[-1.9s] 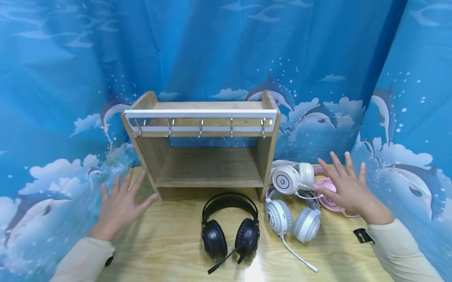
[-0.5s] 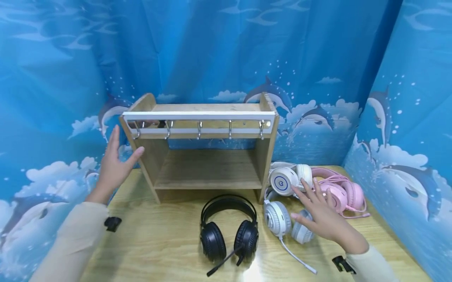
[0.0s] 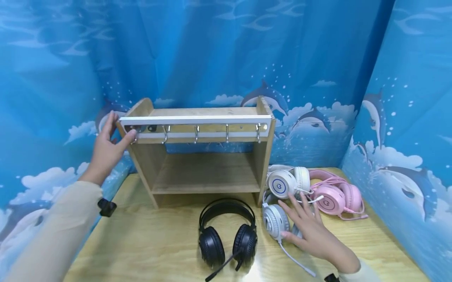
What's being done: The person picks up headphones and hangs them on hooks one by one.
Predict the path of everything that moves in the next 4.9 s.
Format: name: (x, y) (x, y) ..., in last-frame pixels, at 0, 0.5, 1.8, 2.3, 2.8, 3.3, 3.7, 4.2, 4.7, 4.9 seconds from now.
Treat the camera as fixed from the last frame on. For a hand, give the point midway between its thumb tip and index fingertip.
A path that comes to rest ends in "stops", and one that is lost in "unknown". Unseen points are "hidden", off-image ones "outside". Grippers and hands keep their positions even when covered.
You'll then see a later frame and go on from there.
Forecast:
black headset: (227, 236) (227, 236) (227, 235) (227, 234) (224, 235) (221, 236) (219, 237) stops
left hand: (121, 119) (129, 115) (132, 118) (132, 118) (132, 119) (132, 118) (133, 118) (132, 118) (126, 115) (125, 114)
right hand: (280, 217) (268, 227) (247, 218) (249, 219) (247, 219) (246, 221) (244, 223) (244, 224) (239, 226) (240, 226)

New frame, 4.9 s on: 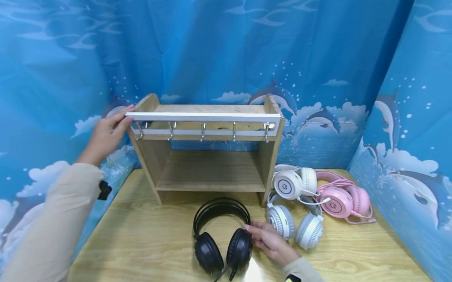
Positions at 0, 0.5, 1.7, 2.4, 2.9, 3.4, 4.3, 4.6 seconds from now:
black headset: (222, 238) (219, 239) (196, 214) (166, 195) (157, 182) (153, 181) (150, 175) (150, 176)
right hand: (245, 226) (246, 223) (220, 195) (190, 177) (181, 167) (177, 169) (177, 173) (177, 174)

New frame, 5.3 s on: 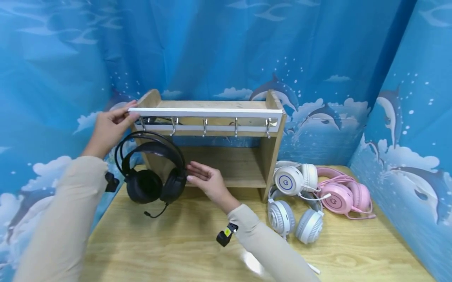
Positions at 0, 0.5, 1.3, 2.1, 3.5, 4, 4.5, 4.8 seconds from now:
right hand: (188, 171) (223, 173) (278, 174) (313, 159) (308, 167) (307, 169) stops

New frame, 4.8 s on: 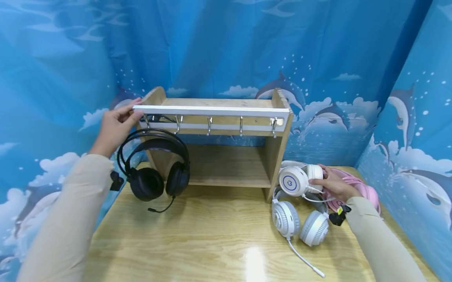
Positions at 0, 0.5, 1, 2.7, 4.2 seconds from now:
white headset with wrapped cable: (301, 179) (300, 180) (301, 180) (304, 192) (304, 192)

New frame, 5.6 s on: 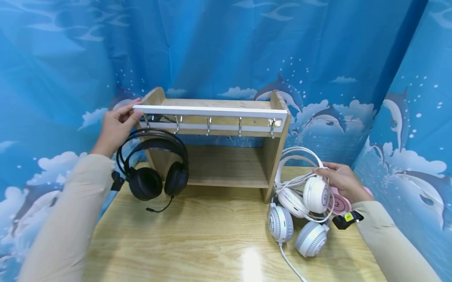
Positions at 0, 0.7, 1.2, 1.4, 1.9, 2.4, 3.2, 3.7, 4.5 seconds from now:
white headset with wrapped cable: (304, 189) (311, 178) (322, 178) (322, 183) (310, 190) (293, 197) (233, 198) (206, 193) (184, 182)
right hand: (316, 166) (333, 158) (350, 161) (354, 166) (343, 171) (325, 174) (261, 178) (233, 173) (212, 163)

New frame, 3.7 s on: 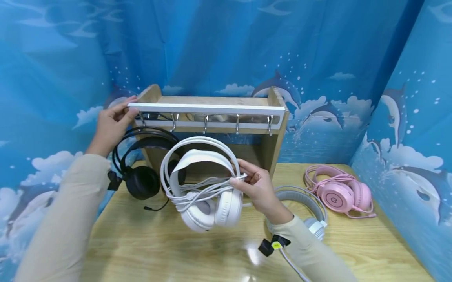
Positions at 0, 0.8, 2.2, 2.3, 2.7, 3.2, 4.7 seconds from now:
white headset with wrapped cable: (203, 192) (181, 181) (176, 180) stops
right hand: (231, 171) (209, 161) (204, 161) (204, 161) (206, 161) (211, 162) (252, 172)

